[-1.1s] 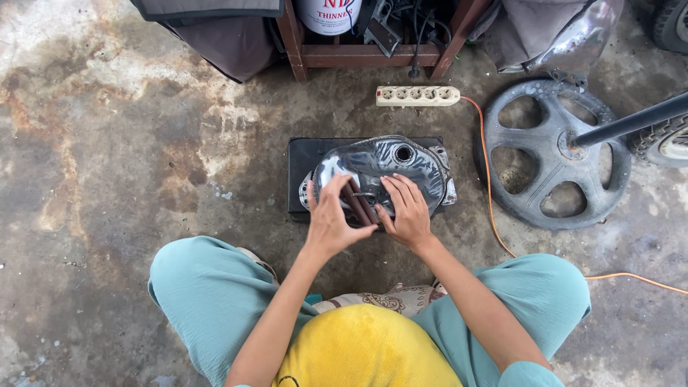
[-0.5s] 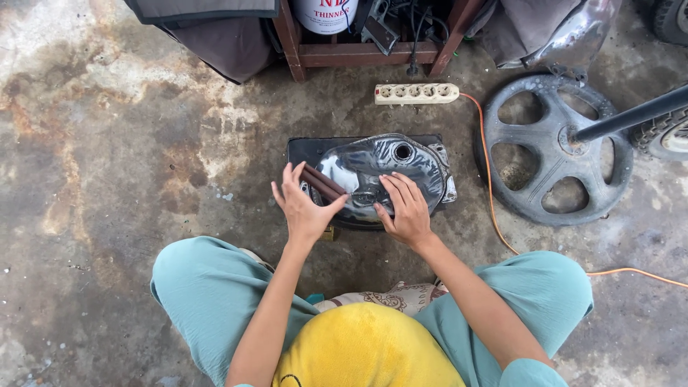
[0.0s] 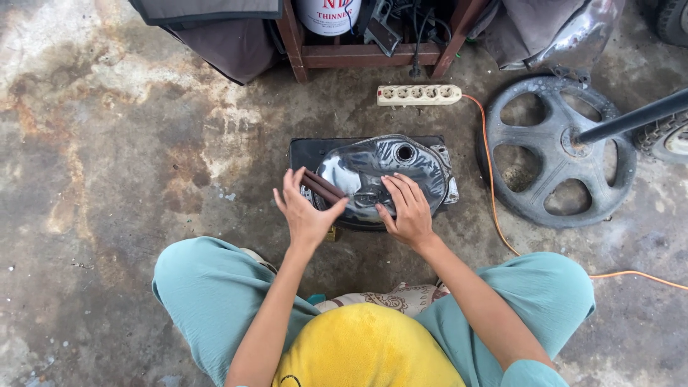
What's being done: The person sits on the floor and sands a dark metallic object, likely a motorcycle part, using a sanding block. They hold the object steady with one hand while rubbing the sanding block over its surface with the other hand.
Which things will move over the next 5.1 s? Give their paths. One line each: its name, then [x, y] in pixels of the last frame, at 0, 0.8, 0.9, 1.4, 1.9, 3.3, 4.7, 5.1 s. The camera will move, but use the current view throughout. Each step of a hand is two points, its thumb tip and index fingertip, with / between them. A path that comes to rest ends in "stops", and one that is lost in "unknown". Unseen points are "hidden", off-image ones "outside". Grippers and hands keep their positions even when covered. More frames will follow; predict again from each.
brown sanding block: [324, 189] [330, 190] [329, 192] [336, 198] [354, 208] [341, 198] [333, 185] [335, 184]
left hand: [347, 206]/[303, 169] [354, 207]/[308, 172] [354, 209]/[309, 172] [360, 215]/[317, 179] [371, 228]/[335, 184] [359, 217]/[324, 174] [355, 206]/[319, 163] [355, 205]/[319, 161]

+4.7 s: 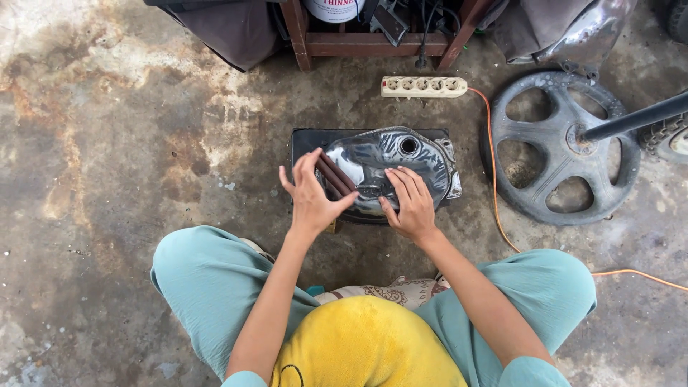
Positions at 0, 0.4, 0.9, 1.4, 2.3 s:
brown sanding block: [335, 175] [337, 174] [359, 192] [346, 180] [346, 183]
left hand: [357, 196]/[321, 152] [357, 196]/[322, 150] [369, 215]/[349, 160] [360, 206]/[336, 152] [360, 208]/[334, 153]

